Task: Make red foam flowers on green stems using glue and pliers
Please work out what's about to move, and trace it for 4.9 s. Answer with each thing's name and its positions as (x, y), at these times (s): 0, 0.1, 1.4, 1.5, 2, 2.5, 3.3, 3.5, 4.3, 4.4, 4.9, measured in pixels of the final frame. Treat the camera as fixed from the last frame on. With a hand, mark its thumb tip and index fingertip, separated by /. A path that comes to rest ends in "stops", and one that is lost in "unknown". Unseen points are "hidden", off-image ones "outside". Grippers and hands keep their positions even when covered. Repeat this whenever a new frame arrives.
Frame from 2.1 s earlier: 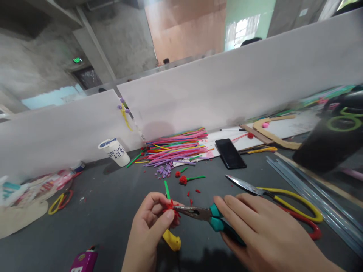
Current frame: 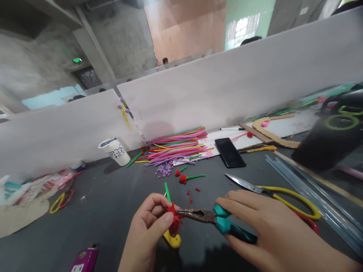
teal-handled needle-nose pliers: (214, 217) (214, 217) (220, 217) (222, 217) (220, 220) (220, 224) (221, 222) (221, 224) stops
left hand: (177, 209)/(170, 209) (178, 209)/(170, 210) (177, 217)/(167, 210) (177, 217)/(165, 210) (179, 218)/(170, 205) (181, 221)/(174, 209) (184, 218)/(180, 211) (185, 219)/(180, 212) (184, 219)/(177, 213) stops
right hand: (229, 222)/(220, 223) (229, 220)/(217, 217) (240, 218)/(219, 211) (241, 218)/(221, 212) (238, 220)/(223, 210) (239, 224)/(222, 214) (242, 226)/(221, 215) (244, 225)/(220, 211) (237, 233)/(225, 232) (237, 232)/(226, 234) (240, 229)/(220, 215)

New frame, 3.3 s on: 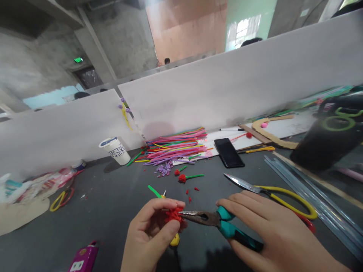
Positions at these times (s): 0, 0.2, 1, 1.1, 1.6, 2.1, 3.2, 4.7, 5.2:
red foam flower on green stem: (174, 215) (173, 217) (173, 218) (173, 218) (173, 218) (174, 221) (175, 220) hidden (175, 223)
teal-handled needle-nose pliers: (218, 219) (218, 221) (216, 222) (217, 223) (217, 222) (220, 225) (219, 224) (222, 226) (221, 226)
right hand: (238, 222)/(218, 212) (240, 222)/(218, 209) (234, 230)/(222, 229) (233, 229)/(223, 230) (237, 226)/(218, 213) (247, 229)/(231, 232) (239, 227)/(222, 210) (244, 229)/(221, 214) (247, 229)/(223, 214)

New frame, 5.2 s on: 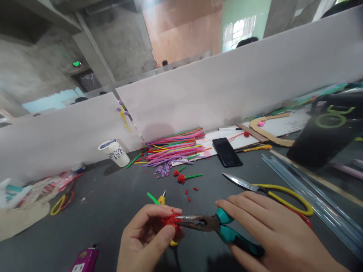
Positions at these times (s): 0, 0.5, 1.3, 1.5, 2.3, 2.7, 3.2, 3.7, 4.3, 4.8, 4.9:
red foam flower on green stem: (172, 221) (171, 219) (169, 214) (169, 213) (171, 218) (169, 215) (171, 216) (173, 220) stops
teal-handled needle-nose pliers: (217, 224) (215, 222) (220, 219) (216, 218) (213, 216) (215, 220) (214, 221) (212, 221) (210, 220) (209, 217) (208, 215)
right hand: (242, 226)/(219, 212) (234, 220)/(217, 207) (237, 220)/(216, 209) (236, 221)/(214, 207) (230, 215)/(213, 206) (233, 220)/(215, 207) (233, 218)/(214, 206) (231, 222)/(212, 211) (229, 222)/(212, 215) (223, 224)/(215, 223) (221, 218)/(208, 209)

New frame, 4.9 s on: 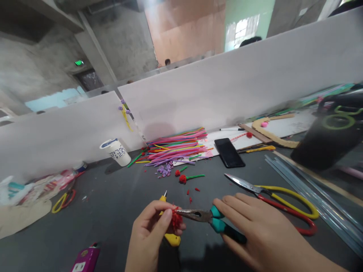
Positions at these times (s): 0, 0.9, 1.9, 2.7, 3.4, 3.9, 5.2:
red foam flower on green stem: (175, 219) (176, 225) (176, 224) (177, 223) (171, 210) (170, 192) (163, 198)
teal-handled needle-nose pliers: (210, 217) (216, 222) (219, 226) (219, 222) (217, 205) (204, 188) (198, 184)
left hand: (176, 206)/(177, 212) (176, 214)/(175, 218) (177, 217)/(174, 219) (179, 214)/(175, 215) (168, 208)/(168, 207) (170, 189)/(168, 187) (164, 199)/(164, 190)
right hand: (224, 220)/(211, 210) (229, 224)/(214, 210) (234, 221)/(219, 207) (237, 223)/(217, 205) (227, 212)/(217, 207) (209, 202)/(200, 194) (204, 195)/(200, 210)

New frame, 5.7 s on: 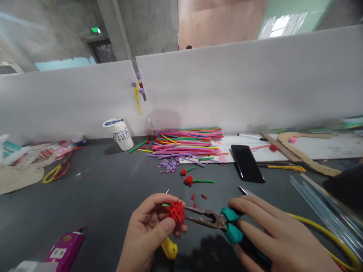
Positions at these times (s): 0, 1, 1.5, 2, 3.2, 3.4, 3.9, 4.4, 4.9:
red foam flower on green stem: (176, 212) (179, 221) (180, 217) (179, 216) (179, 217) (179, 217) (178, 218) (179, 222) (179, 225)
teal-handled needle-nose pliers: (223, 222) (228, 228) (227, 227) (226, 225) (228, 229) (228, 228) (226, 228) (231, 226) (229, 229)
left hand: (180, 215)/(177, 201) (184, 224)/(181, 206) (188, 225)/(183, 206) (185, 221)/(181, 205) (186, 223)/(181, 205) (187, 224)/(182, 205) (185, 226)/(180, 206) (183, 227)/(180, 207) (183, 231)/(183, 210)
right hand: (242, 236)/(231, 233) (261, 240)/(238, 233) (258, 244)/(237, 235) (250, 238)/(245, 246) (257, 240)/(249, 246) (261, 244)/(242, 237) (258, 239)/(242, 241) (266, 239)/(252, 248) (260, 236)/(258, 262)

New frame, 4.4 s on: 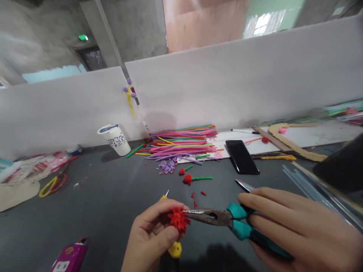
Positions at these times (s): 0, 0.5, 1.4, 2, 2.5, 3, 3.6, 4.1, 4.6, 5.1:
red foam flower on green stem: (179, 220) (179, 222) (172, 217) (172, 223) (178, 219) (184, 228) (191, 248) (192, 244) (197, 246) (195, 244)
teal-handled needle-nose pliers: (229, 218) (227, 221) (220, 223) (219, 226) (225, 222) (237, 232) (249, 245) (245, 244) (249, 245) (247, 241)
left hand: (182, 224)/(179, 205) (182, 227)/(182, 208) (180, 222)/(178, 202) (179, 221)/(178, 209) (186, 215)/(185, 206) (193, 226)/(191, 211) (207, 245)/(200, 226) (205, 242)/(197, 217) (203, 229)/(204, 226) (200, 224)/(201, 219)
right hand: (260, 226)/(249, 237) (255, 225)/(256, 249) (245, 226)/(237, 238) (245, 234)/(236, 246) (257, 232)/(241, 233) (274, 243)/(257, 248) (296, 260)/(270, 257) (288, 256)/(266, 263) (285, 258)/(270, 268) (286, 260)/(264, 255)

